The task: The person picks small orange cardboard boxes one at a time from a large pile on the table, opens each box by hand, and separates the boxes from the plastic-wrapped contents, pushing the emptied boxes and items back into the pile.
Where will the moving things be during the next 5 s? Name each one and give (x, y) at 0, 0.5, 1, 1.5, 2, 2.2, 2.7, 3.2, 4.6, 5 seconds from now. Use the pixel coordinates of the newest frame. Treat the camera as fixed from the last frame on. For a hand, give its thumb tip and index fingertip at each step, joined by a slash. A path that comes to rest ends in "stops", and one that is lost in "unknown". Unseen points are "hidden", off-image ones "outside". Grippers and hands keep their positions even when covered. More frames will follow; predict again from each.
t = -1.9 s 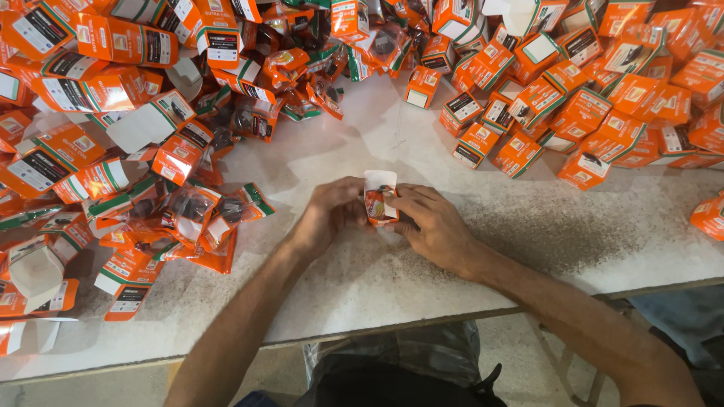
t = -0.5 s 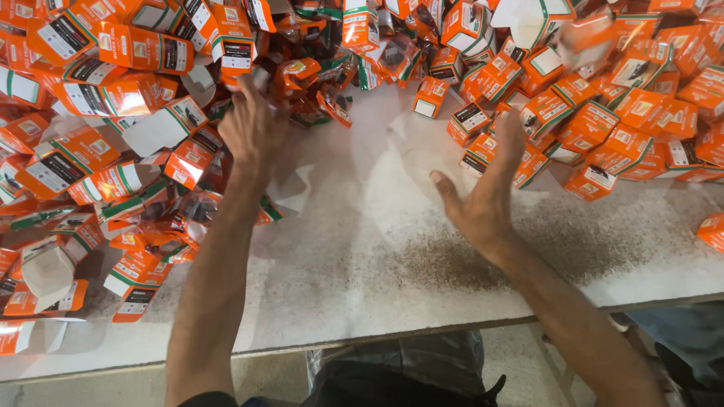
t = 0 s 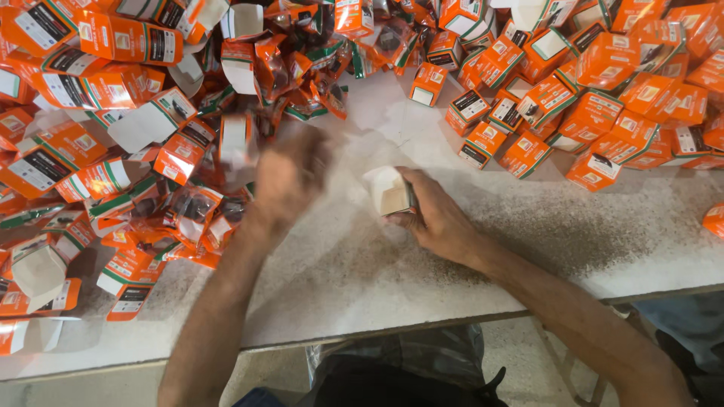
small orange cardboard box: (394, 194) (396, 198) (399, 198) (393, 201) (390, 202) (391, 202) (395, 206) (497, 102) (488, 82) (488, 82)
small orange cardboard box: hidden (285, 198) (285, 198) (285, 198) (285, 198) (285, 198) (285, 198) (286, 195) (404, 205) (394, 202)
small orange cardboard box: (236, 140) (232, 161) stops
orange plastic-wrapped packet: hidden (300, 161) (397, 204) (392, 201) (386, 202) hidden hidden hidden hidden hidden
orange plastic-wrapped packet: hidden hidden hidden hidden hidden hidden hidden hidden (369, 201) (390, 204)
left hand: (327, 155)/(321, 144) (304, 157)/(292, 132) (384, 215)/(396, 187) (392, 199)/(372, 167) (371, 189)/(382, 188) (388, 199)/(383, 195) (387, 219)/(391, 206) (294, 234)/(331, 201) (377, 218)/(357, 206) (377, 217)/(385, 192)
right hand: (389, 221)/(394, 169) (395, 222)/(399, 185) (400, 226)/(398, 190) (398, 230)/(405, 185) (398, 227)/(396, 195) (399, 226)/(400, 201) (400, 223)/(411, 195) (458, 152)/(492, 119) (395, 229)/(394, 192) (391, 232)/(392, 192)

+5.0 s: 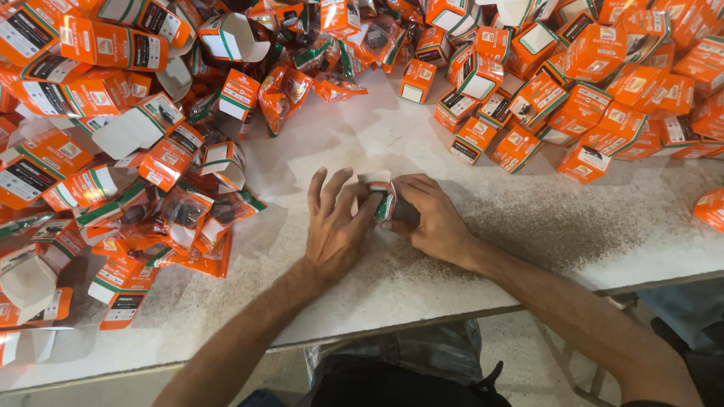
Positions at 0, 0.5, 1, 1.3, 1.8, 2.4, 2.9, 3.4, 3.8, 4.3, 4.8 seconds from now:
small orange cardboard box: (386, 200) (377, 199) (376, 203) (381, 205) (378, 201) (484, 46) stops
small orange cardboard box: (239, 94) (239, 94) (239, 94) (239, 94) (239, 94) (267, 92) (393, 180) (399, 198) (388, 200) (378, 191) (377, 197)
orange plastic-wrapped packet: (337, 87) (337, 87) (337, 87) (337, 87) (337, 87) (337, 87) (349, 103) (376, 212) (384, 208) (379, 194) (374, 199)
left hand: (370, 215)/(377, 190) (379, 192)/(374, 186) (371, 192)/(372, 185) (370, 223)/(378, 196) (367, 233)/(378, 210) (287, 108)/(277, 89) (335, 112)/(349, 86) (364, 218)/(370, 201) (381, 231)/(378, 188) (374, 190)/(366, 172) (356, 191)/(362, 193)
right hand: (385, 230)/(384, 190) (387, 226)/(389, 182) (387, 224)/(383, 200) (391, 223)/(398, 189) (389, 224)/(385, 205) (410, 180)/(403, 152) (391, 202)/(407, 147) (391, 216)/(387, 178) (391, 221)/(383, 180) (382, 219)/(387, 174) (389, 221)/(382, 189)

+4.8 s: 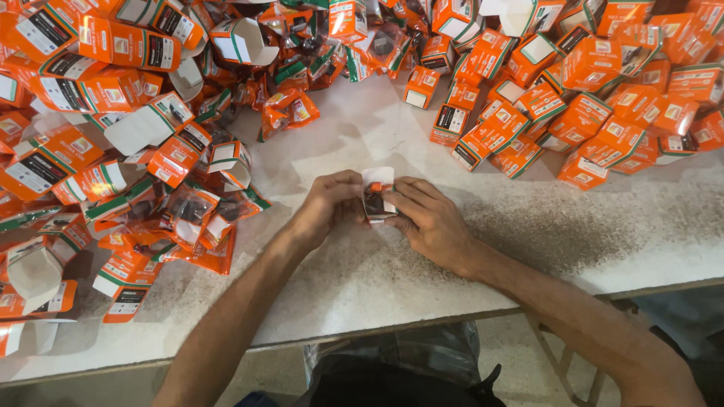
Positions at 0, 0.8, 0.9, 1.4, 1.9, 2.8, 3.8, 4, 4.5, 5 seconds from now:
small orange cardboard box: (380, 199) (382, 202) (383, 202) (377, 210) (506, 74) stops
small orange cardboard box: hidden hidden hidden hidden (209, 118) (389, 204) (378, 202) (379, 204) (384, 210) (387, 214)
orange plastic-wrapped packet: hidden hidden hidden hidden hidden (345, 184) (377, 204) (375, 201) hidden hidden
left hand: (359, 192)/(365, 195) (380, 218)/(383, 198) (380, 220)/(385, 202) (368, 231)/(390, 210) (221, 159)/(193, 141) (327, 200)/(333, 175) (372, 194)/(368, 192) (375, 197)/(370, 194) (372, 206)/(383, 184) (385, 238)/(376, 225)
right hand: (391, 223)/(385, 191) (393, 226)/(398, 181) (390, 226)/(398, 181) (386, 233)/(379, 193) (380, 208)/(384, 164) (387, 231)/(393, 194) (381, 231)/(396, 186) (386, 232)/(382, 196) (387, 231)/(393, 201) (389, 229)/(394, 194)

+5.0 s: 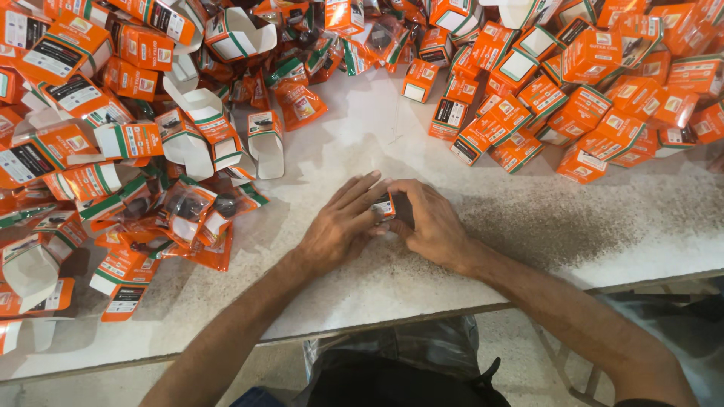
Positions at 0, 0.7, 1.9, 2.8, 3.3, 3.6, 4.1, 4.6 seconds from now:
small orange cardboard box: (387, 208) (555, 46) stops
small orange cardboard box: (265, 142) (395, 207) (385, 189) (378, 195) (384, 199) (385, 203) (518, 25) (518, 25)
small orange cardboard box: hidden (256, 118) (256, 118) (256, 118) (256, 118) (256, 118) (250, 111) (397, 174)
orange plastic-wrapped packet: (299, 102) (299, 102) (385, 194) hidden hidden hidden hidden hidden
orange plastic-wrapped packet: hidden hidden (319, 88) (319, 88) (319, 88) (319, 88) (319, 88) (333, 88)
left hand: (385, 233)/(376, 219) (370, 192)/(374, 182) (380, 210)/(383, 187) (366, 186)/(366, 187) (378, 215)/(377, 198) (375, 228)/(378, 215) (284, 117)/(268, 82) (333, 106)/(345, 84)
right hand: (389, 223)/(393, 188) (393, 199)/(380, 173) (389, 223)/(388, 181) (389, 222)/(382, 193) (390, 218)/(403, 189) (389, 221)/(389, 205) (405, 176)/(436, 120) (395, 201)/(401, 161)

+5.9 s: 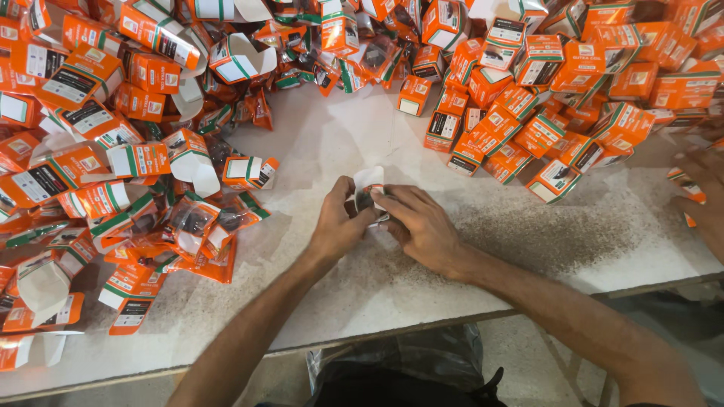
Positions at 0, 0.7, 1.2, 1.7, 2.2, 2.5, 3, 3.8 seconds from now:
small orange cardboard box: (370, 198) (378, 207) (383, 208) (504, 74) (446, 116) stops
small orange cardboard box: (140, 159) (140, 159) (140, 159) (140, 159) (384, 192) (376, 210) (381, 207) (367, 209)
orange plastic-wrapped packet: (238, 214) (238, 214) (238, 214) (238, 214) (238, 214) (240, 202) (372, 202) (370, 213)
left hand: (372, 207)/(365, 197) (369, 201)/(372, 182) (377, 227)/(373, 217) (258, 175)/(247, 131) (288, 233)/(291, 208) (255, 219)/(251, 200) (362, 213)/(363, 198) (372, 213)/(370, 191)
right hand: (386, 229)/(375, 193) (386, 229)/(387, 204) (387, 229)/(394, 193) (414, 171)/(461, 125) (390, 213)/(391, 170) (380, 235)/(378, 191) (386, 234)/(380, 197) (381, 241)/(375, 199)

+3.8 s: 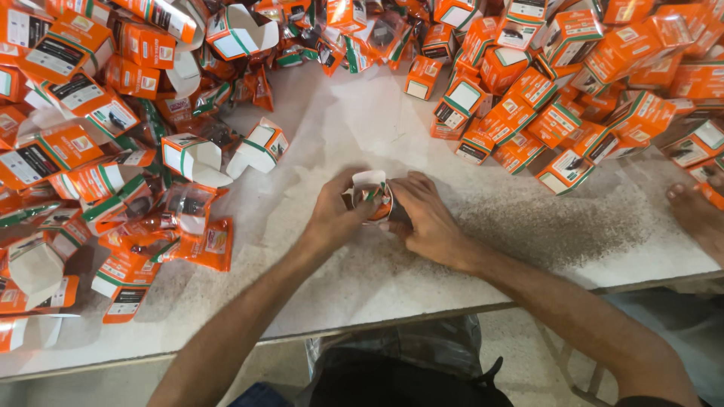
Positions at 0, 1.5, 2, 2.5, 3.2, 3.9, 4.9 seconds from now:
small orange cardboard box: (372, 197) (385, 202) (386, 201) (524, 51) stops
small orange cardboard box: (261, 147) (261, 147) (261, 147) (372, 185) (387, 194) (372, 188) (382, 194)
orange plastic-wrapped packet: hidden hidden hidden hidden (375, 214) (372, 190) hidden
left hand: (377, 201)/(375, 178) (370, 223)/(375, 212) (362, 225)/(368, 194) (335, 167)/(346, 142) (364, 216)/(365, 198) (375, 182)/(369, 164) (372, 210)/(376, 190)
right hand: (385, 230)/(381, 187) (392, 223)/(396, 198) (397, 200)/(376, 186) (381, 210)/(381, 161) (391, 215)/(383, 186) (382, 214)/(397, 172) (393, 213)/(404, 186)

